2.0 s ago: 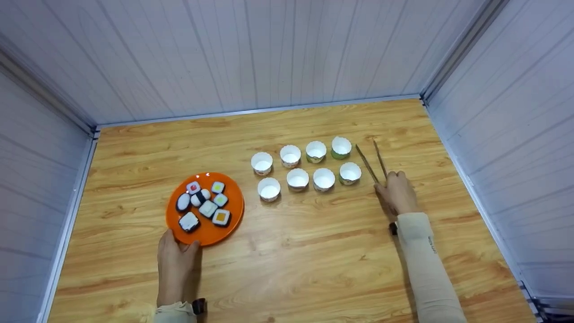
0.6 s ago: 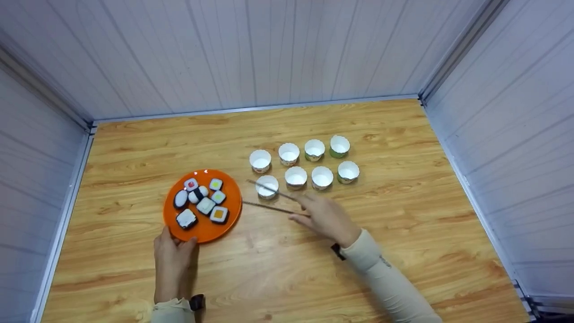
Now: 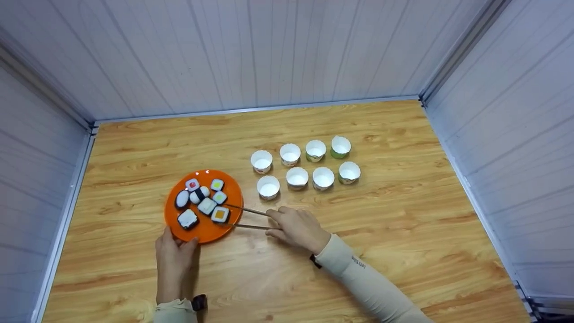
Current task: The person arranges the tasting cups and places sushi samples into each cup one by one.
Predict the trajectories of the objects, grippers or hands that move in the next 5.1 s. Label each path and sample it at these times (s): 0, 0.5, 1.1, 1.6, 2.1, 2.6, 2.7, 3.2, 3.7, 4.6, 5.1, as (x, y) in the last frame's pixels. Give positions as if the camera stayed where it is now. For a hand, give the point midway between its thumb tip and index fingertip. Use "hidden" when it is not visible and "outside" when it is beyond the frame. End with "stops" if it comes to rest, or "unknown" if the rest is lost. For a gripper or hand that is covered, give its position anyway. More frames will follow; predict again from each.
wooden tongs: (251, 219) (248, 219) (252, 216) (276, 183) (287, 166) (286, 166) (286, 166) (283, 165) (282, 165) (237, 209) (231, 210)
square sushi with orange center: (221, 215) (220, 215) (224, 212) (248, 171) (263, 156) (262, 157) (262, 157) (260, 159) stops
right hand: (264, 222) (261, 225) (267, 220) (287, 188) (296, 171) (296, 172) (295, 171) (292, 171) (292, 171) (251, 211) (245, 213)

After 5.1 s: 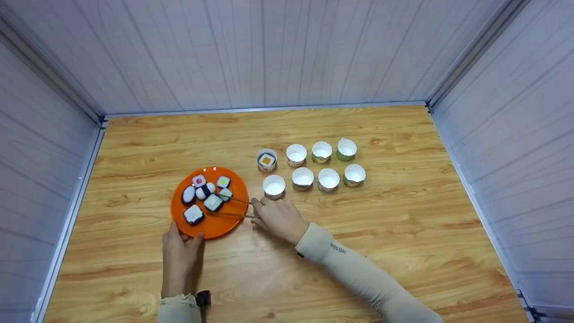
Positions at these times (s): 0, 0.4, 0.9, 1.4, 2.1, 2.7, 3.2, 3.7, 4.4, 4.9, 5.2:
wooden tongs: (237, 207) (236, 208) (254, 192) (305, 166) (317, 162) (314, 161) (294, 165) (248, 185) (228, 196) stops
square sushi with pale center: (213, 203) (212, 204) (229, 185) (281, 152) (297, 151) stops
right hand: (250, 211) (250, 211) (267, 197) (311, 171) (325, 170) (325, 170) (305, 172) (261, 191) (241, 199) stops

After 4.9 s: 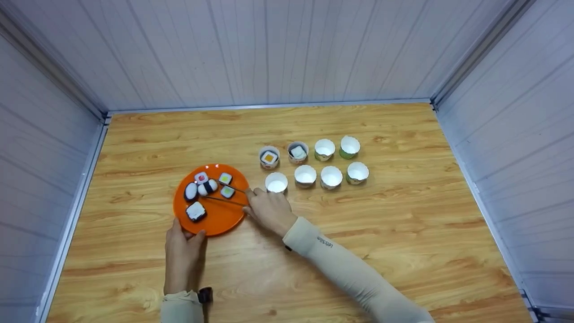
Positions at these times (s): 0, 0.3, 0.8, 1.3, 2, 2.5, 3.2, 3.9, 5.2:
wooden tongs: (230, 194) (230, 194) (252, 185) (307, 164) (343, 158) (344, 160) (303, 165) (233, 211) (222, 216)
nigiri with seaweed band: (207, 188) (208, 188) (228, 177) (285, 148) (326, 145) (326, 147) (323, 152) stops
right hand: (242, 198) (243, 198) (265, 190) (316, 171) (350, 168) (351, 172) (314, 176) (245, 214) (236, 218)

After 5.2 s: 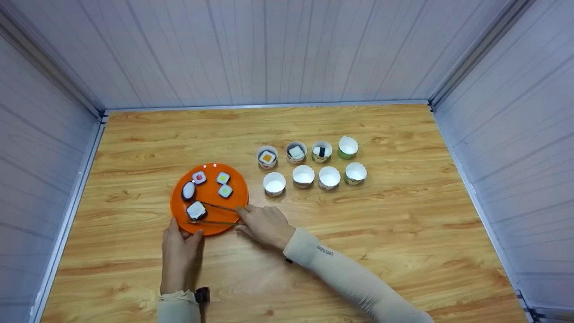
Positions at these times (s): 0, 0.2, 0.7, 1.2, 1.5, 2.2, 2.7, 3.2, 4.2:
wooden tongs: (220, 215) (224, 213) (276, 187) (339, 162) (363, 158) (363, 160) (357, 157) (300, 160) (211, 193)
square sushi with bumpy white top: (196, 212) (202, 208) (253, 176) (320, 145) (349, 141) stops
right hand: (234, 218) (240, 216) (285, 192) (346, 171) (370, 168) (369, 172) (364, 168) (311, 168) (226, 195)

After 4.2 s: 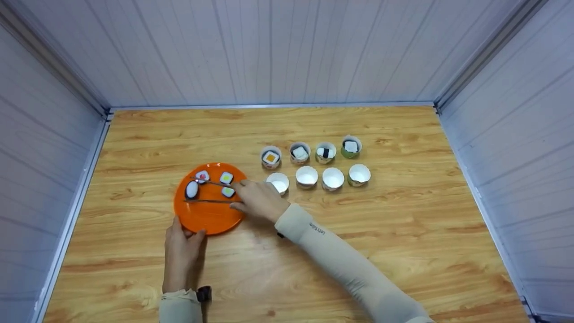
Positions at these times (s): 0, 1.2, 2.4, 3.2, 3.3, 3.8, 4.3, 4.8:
wooden tongs: (214, 193) (232, 193) (303, 193) (291, 191) (285, 190) (254, 198) stops
oval sushi with white top: (192, 190) (208, 187) (279, 182) stops
right hand: (229, 195) (247, 196) (314, 198) (302, 195) (296, 195) (266, 205) stops

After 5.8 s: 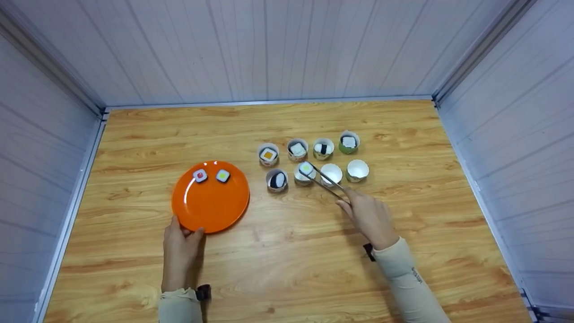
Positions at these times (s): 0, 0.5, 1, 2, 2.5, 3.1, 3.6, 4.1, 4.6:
wooden tongs: (326, 183) (325, 183) (295, 181) (242, 185) (242, 185) (279, 188) (337, 188) (351, 188) (349, 186)
small sushi with yellow center: (222, 176) (222, 176) (222, 176) (222, 176) (223, 177) (255, 175) (314, 170) (331, 172) (330, 177)
right hand: (336, 195) (335, 194) (306, 188) (255, 193) (255, 193) (290, 196) (346, 200) (360, 201) (357, 199)

